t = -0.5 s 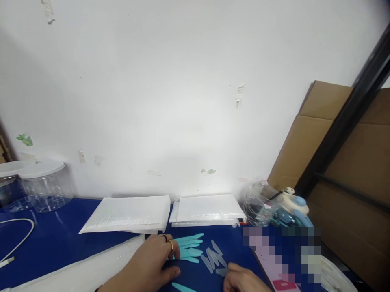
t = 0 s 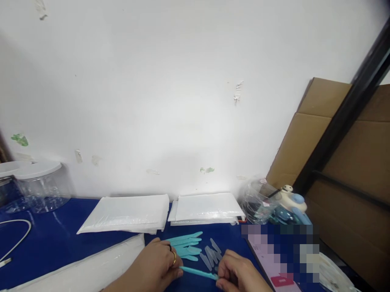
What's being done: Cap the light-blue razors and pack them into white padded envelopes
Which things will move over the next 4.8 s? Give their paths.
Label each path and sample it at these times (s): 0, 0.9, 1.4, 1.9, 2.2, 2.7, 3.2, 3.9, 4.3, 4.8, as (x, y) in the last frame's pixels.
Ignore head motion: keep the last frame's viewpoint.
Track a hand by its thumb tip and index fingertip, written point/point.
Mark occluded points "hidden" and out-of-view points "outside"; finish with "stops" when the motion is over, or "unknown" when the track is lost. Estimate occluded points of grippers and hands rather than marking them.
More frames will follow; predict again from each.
light-blue razor: (196, 273) hidden hidden hidden outside outside outside outside outside outside
left hand: (180, 270)/(171, 278) outside outside/(180, 271) outside outside outside outside outside outside (177, 280)/(179, 276)

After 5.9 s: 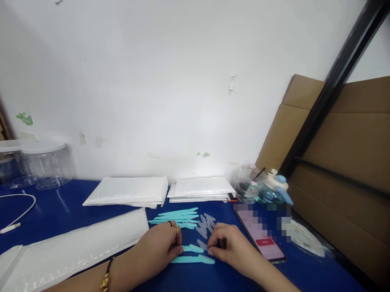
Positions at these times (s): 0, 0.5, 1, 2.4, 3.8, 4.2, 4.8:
light-blue razor: (188, 248) (186, 247) (187, 246) (175, 259) stops
light-blue razor: hidden hidden hidden (184, 239) (179, 248) stops
translucent razor cap: (203, 245) (202, 245) (204, 247) (202, 254) (197, 255) stops
left hand: (180, 248)/(179, 248) (177, 248)/(175, 249) (179, 248)/(179, 249) (176, 239)/(177, 239) (175, 234)/(176, 236) (176, 235)/(177, 238) (176, 236)/(176, 240)
right hand: (211, 252)/(210, 252) (208, 249)/(206, 252) (210, 251)/(210, 255) (212, 253)/(210, 253) (209, 232)/(210, 240) (207, 236)/(204, 239) (207, 230)/(205, 237)

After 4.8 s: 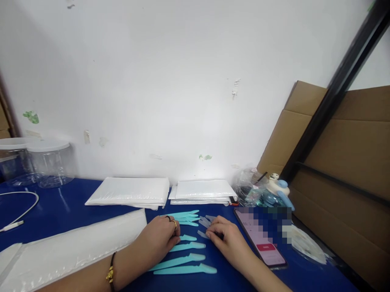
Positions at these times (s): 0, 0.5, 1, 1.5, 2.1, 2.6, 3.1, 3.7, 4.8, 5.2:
light-blue razor: (186, 238) (188, 241) (179, 249) stops
light-blue razor: hidden hidden hidden (184, 230) (186, 239) (187, 238) (187, 239) (188, 239) (182, 243) (182, 243)
translucent razor cap: hidden hidden hidden (217, 236) (206, 240) (207, 240) (206, 240) (200, 241) stops
left hand: (178, 239)/(177, 242) (180, 242)/(181, 243) (177, 228)/(178, 230) (173, 230)/(173, 232) (174, 237)/(176, 240) (175, 238)/(178, 240) (177, 237)/(178, 239) (177, 238)/(180, 241) (177, 224)/(174, 229) (177, 224)/(174, 229)
right hand: (209, 233)/(207, 240) (202, 244)/(201, 247) (220, 221)/(217, 225) (223, 239)/(222, 240) (212, 245)/(212, 247) (213, 244)/(214, 247) (212, 245)/(213, 248) (207, 245)/(208, 248) (207, 228)/(203, 234) (205, 227)/(203, 234)

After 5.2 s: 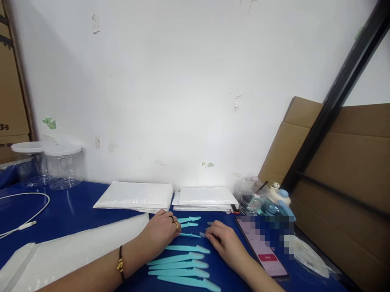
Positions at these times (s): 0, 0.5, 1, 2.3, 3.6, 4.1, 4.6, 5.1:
light-blue razor: (188, 234) (187, 235) (188, 243) (186, 251) stops
light-blue razor: (188, 225) (188, 225) (188, 225) (190, 238) (192, 240) (185, 240) stops
left hand: (180, 229)/(177, 234) (180, 230)/(176, 235) (181, 236)/(179, 243) (182, 236)/(180, 244) (183, 239)/(185, 244) (179, 233)/(186, 226) (175, 225)/(176, 228) (178, 227)/(176, 233)
right hand: (208, 233)/(205, 240) (207, 235)/(205, 242) (203, 241)/(201, 249) (220, 241)/(216, 242) (210, 247)/(211, 248) (216, 227)/(212, 225) (215, 230)/(215, 233) (212, 234)/(212, 236)

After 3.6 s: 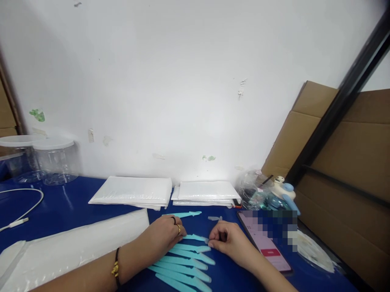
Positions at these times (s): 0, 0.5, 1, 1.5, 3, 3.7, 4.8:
bunch of light-blue razors: (184, 260) (184, 260) (184, 260) (184, 260) (184, 260) (184, 262) (205, 233)
left hand: (182, 235)/(185, 240) (178, 229)/(185, 222) (175, 221)/(175, 224) (178, 223)/(175, 229) (172, 221)/(173, 228) (187, 243)/(185, 232) (190, 254)/(193, 238)
right hand: (210, 243)/(212, 244) (217, 222)/(212, 221) (216, 225)/(215, 229) (213, 229)/(213, 232) (214, 227)/(210, 231) (206, 235)/(201, 239) outside/(238, 254)

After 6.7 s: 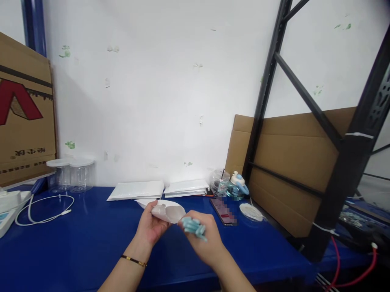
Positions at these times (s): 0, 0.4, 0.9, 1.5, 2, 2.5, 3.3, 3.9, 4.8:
white padded envelope: (163, 210) (164, 209) (157, 210) (160, 205) (166, 195) (162, 199) (183, 183) stops
white padded envelope: (136, 190) (136, 190) (136, 190) (136, 190) (136, 190) (136, 190) (136, 190) (138, 189) (159, 196)
bunch of light-blue razors: (193, 227) (199, 204) (174, 201) (163, 207) hidden hidden hidden hidden hidden
left hand: (161, 202)/(161, 203) (165, 200)/(167, 197) (164, 202)/(167, 193) (157, 200)/(157, 198) (140, 202)/(160, 201) (152, 219)/(150, 218) (123, 203)/(127, 203) (128, 199)/(129, 202) (155, 178)/(151, 174)
right hand: (184, 228)/(179, 229) (178, 196)/(172, 203) (155, 208)/(157, 193) (162, 208)/(164, 187) (179, 172)/(178, 179) (188, 169)/(184, 166) (195, 176)/(196, 172) (158, 190)/(152, 187) (177, 235)/(177, 202)

